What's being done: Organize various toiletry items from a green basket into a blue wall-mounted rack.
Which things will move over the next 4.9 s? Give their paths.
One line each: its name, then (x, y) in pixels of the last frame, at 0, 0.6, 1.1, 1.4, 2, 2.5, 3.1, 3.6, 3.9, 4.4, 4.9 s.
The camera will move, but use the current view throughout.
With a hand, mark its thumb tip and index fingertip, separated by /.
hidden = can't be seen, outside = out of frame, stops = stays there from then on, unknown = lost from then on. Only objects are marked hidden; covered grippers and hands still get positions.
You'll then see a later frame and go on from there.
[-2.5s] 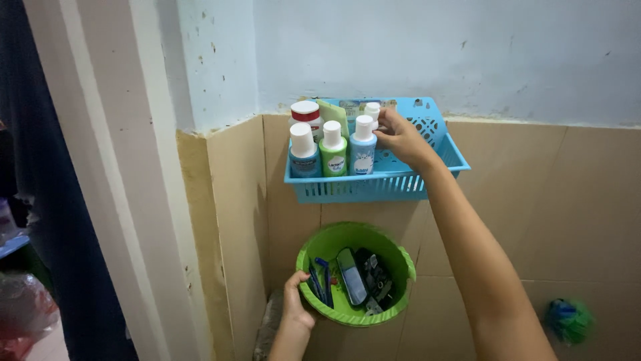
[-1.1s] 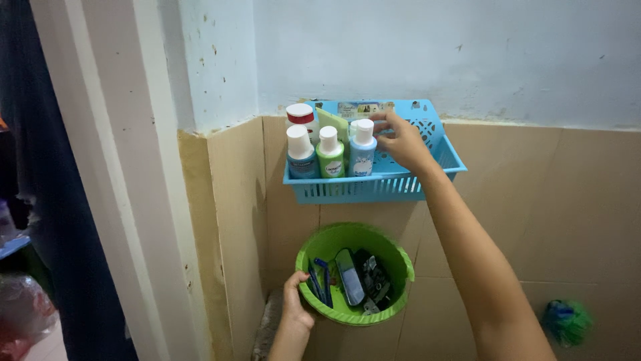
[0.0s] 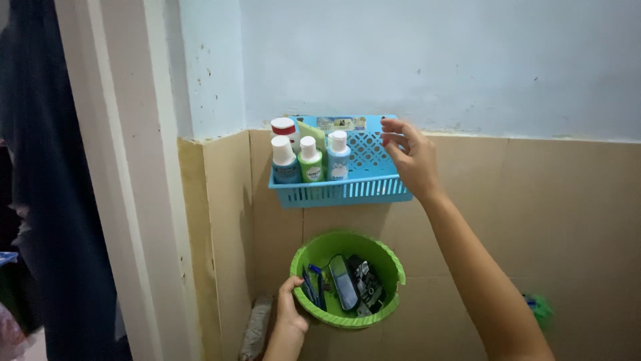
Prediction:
green plastic basket: (347, 280) (354, 287) (355, 291) (354, 295) (354, 302) (352, 306) stops
black Pond's face wash tube: (367, 282) (367, 282) (367, 282) (367, 282) (367, 282) (367, 282) (366, 301) (365, 300) (364, 293) (365, 284) (366, 274)
left hand: (300, 277)/(311, 273) (306, 285)/(320, 282) (308, 292)/(323, 285) (309, 295)/(323, 289) (309, 303)/(322, 294) (310, 311)/(321, 299) (310, 313)/(321, 305) stops
right hand: (387, 141)/(384, 123) (391, 189)/(387, 170) (386, 221)/(381, 205) (383, 238)/(376, 223) (375, 269)/(365, 256) (370, 296)/(363, 284) (386, 324)/(375, 305) (379, 313)/(380, 311) (378, 302)/(383, 303) (387, 303)/(380, 295) (384, 276)/(382, 281)

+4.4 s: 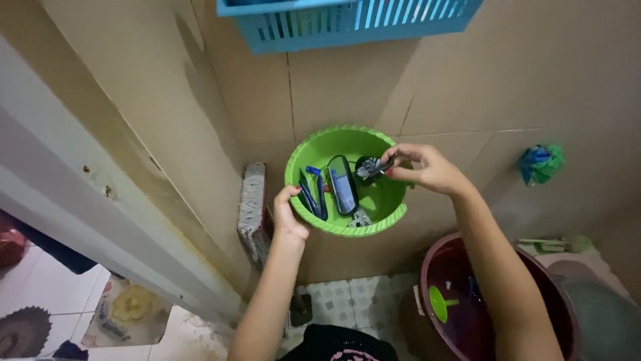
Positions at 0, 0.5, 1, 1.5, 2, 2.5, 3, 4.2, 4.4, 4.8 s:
green plastic basket: (346, 180) (345, 178) (344, 175) (341, 172) (341, 165) (336, 160) stops
black Pond's face wash tube: (373, 168) (375, 155) (380, 128) (398, 81) outside outside outside outside outside outside
left hand: (297, 187)/(308, 178) (295, 186)/(308, 174) (293, 182)/(304, 171) (290, 178)/(302, 169) (286, 172)/(299, 161) (282, 167)/(296, 156) stops
right hand: (391, 173)/(383, 164) (391, 143)/(387, 148) (399, 112)/(392, 116) (423, 59)/(414, 66) outside outside outside outside outside outside

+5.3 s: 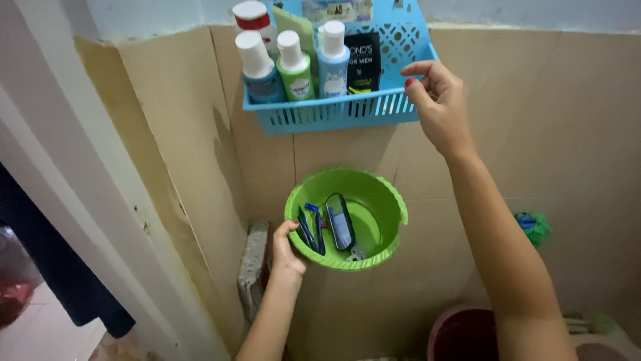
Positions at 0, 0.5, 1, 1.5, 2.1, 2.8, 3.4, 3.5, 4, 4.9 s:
green plastic basket: (345, 218) (349, 224) (352, 230) (354, 239) (348, 243) (345, 245) (342, 241) (341, 241) (341, 239) (331, 235)
blue disposable razor: (317, 224) (317, 224) (317, 224) (317, 224) (312, 241) (311, 242) (322, 220) (323, 216) (327, 194) (306, 130)
left hand: (296, 222)/(309, 213) (299, 230)/(310, 219) (303, 237)/(315, 226) (306, 246)/(319, 235) (302, 252)/(311, 243) (301, 252)/(310, 243) (296, 250)/(307, 240) (295, 249)/(307, 239) (296, 246)/(306, 236) (283, 241)/(295, 233)
right hand: (410, 82)/(404, 75) (392, 134)/(387, 130) (366, 180)/(361, 174) (343, 212)/(340, 208) (323, 241)/(314, 237) (316, 243)/(314, 239) (322, 219)/(322, 215) (326, 215)/(331, 209) (340, 185)/(340, 165) (338, 112)/(349, 92)

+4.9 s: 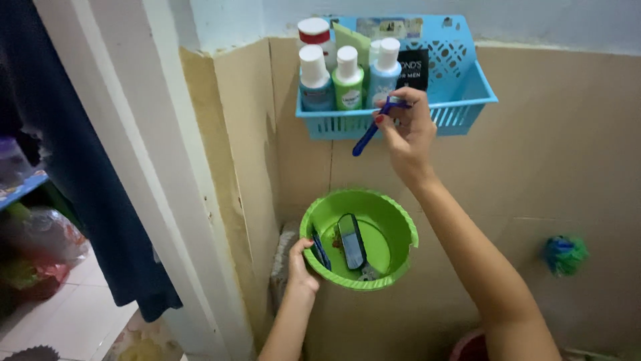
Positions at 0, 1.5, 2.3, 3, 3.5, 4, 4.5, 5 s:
green plastic basket: (359, 239) (341, 231) (341, 232) (342, 232) (342, 234) (350, 239) (362, 240) (376, 241)
blue disposable razor: (374, 125) (297, 92) (296, 95) (298, 101) stops
left hand: (310, 240)/(323, 234) (293, 231)/(306, 227) (294, 232)/(306, 226) (293, 232)/(305, 224) (294, 234)/(306, 227) (303, 239)/(317, 232) (317, 241)/(329, 229) (328, 242)/(341, 234)
right hand: (381, 115)/(394, 96) (298, 79)/(299, 58) (306, 87)/(287, 64) (307, 100)/(287, 74) (316, 117)/(303, 83) (335, 151)/(328, 125) (347, 190)/(342, 175) (345, 229)/(344, 219)

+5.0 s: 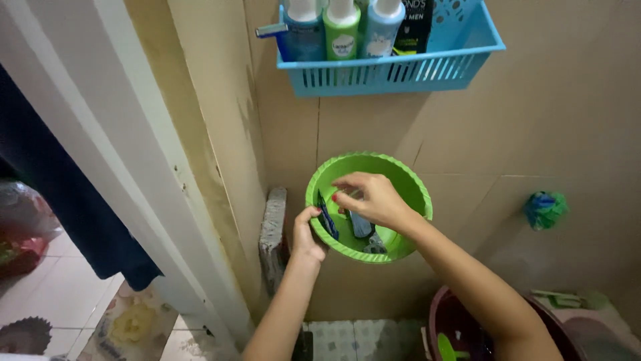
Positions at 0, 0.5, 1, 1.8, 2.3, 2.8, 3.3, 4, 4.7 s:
green plastic basket: (368, 207) (374, 211) (373, 211) (367, 212) (362, 213) (358, 211) (355, 210) (349, 211) (347, 208)
bunch of white-and-yellow shampoo sachets: (327, 217) (336, 220) (351, 224) (352, 231) (350, 221) (355, 204) (354, 201) (363, 164) (369, 167)
single white-and-yellow shampoo sachet: hidden hidden (350, 207) (346, 219) (342, 210) (350, 193) (355, 229) stops
left hand: (318, 210)/(330, 200) (324, 214)/(336, 205) (322, 216)/(334, 207) (319, 219)/(329, 212) (315, 219)/(325, 210) (312, 218)/(323, 208) (311, 219)/(321, 208) (305, 217)/(316, 204) (302, 215)/(310, 203)
right hand: (337, 197)/(335, 186) (335, 232)/(335, 203) (358, 223)/(347, 200) (361, 238)/(354, 216) (362, 220)/(360, 208) (368, 205)/(371, 194) (370, 201)/(371, 190) (373, 182)/(368, 162) (371, 173)/(374, 157)

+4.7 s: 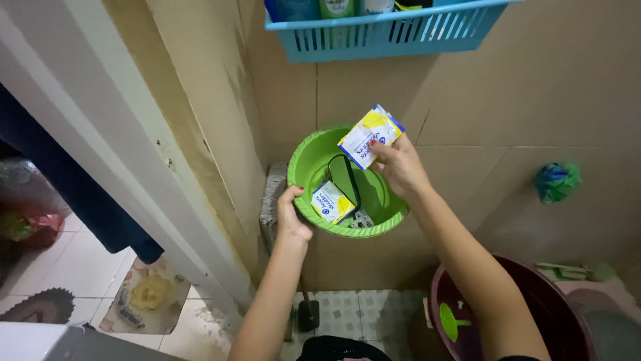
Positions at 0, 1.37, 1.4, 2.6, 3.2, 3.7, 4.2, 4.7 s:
green plastic basket: (349, 182) (359, 173) (359, 173) (362, 158) (365, 158) (366, 159) (366, 161) (364, 168)
bunch of white-and-yellow shampoo sachets: (371, 137) (445, 16) (451, 10) outside outside stops
left hand: (301, 188)/(310, 176) (306, 176)/(317, 166) (307, 176)/(317, 166) (309, 162)/(322, 153) (313, 162)/(327, 154) (313, 161)/(327, 153) (313, 165)/(325, 155) (313, 171)/(326, 162)
right hand: (373, 144)/(377, 127) (456, 30)/(472, 13) (462, 23)/(478, 7) outside outside outside (467, 25)/outside (389, 122)/(391, 118)

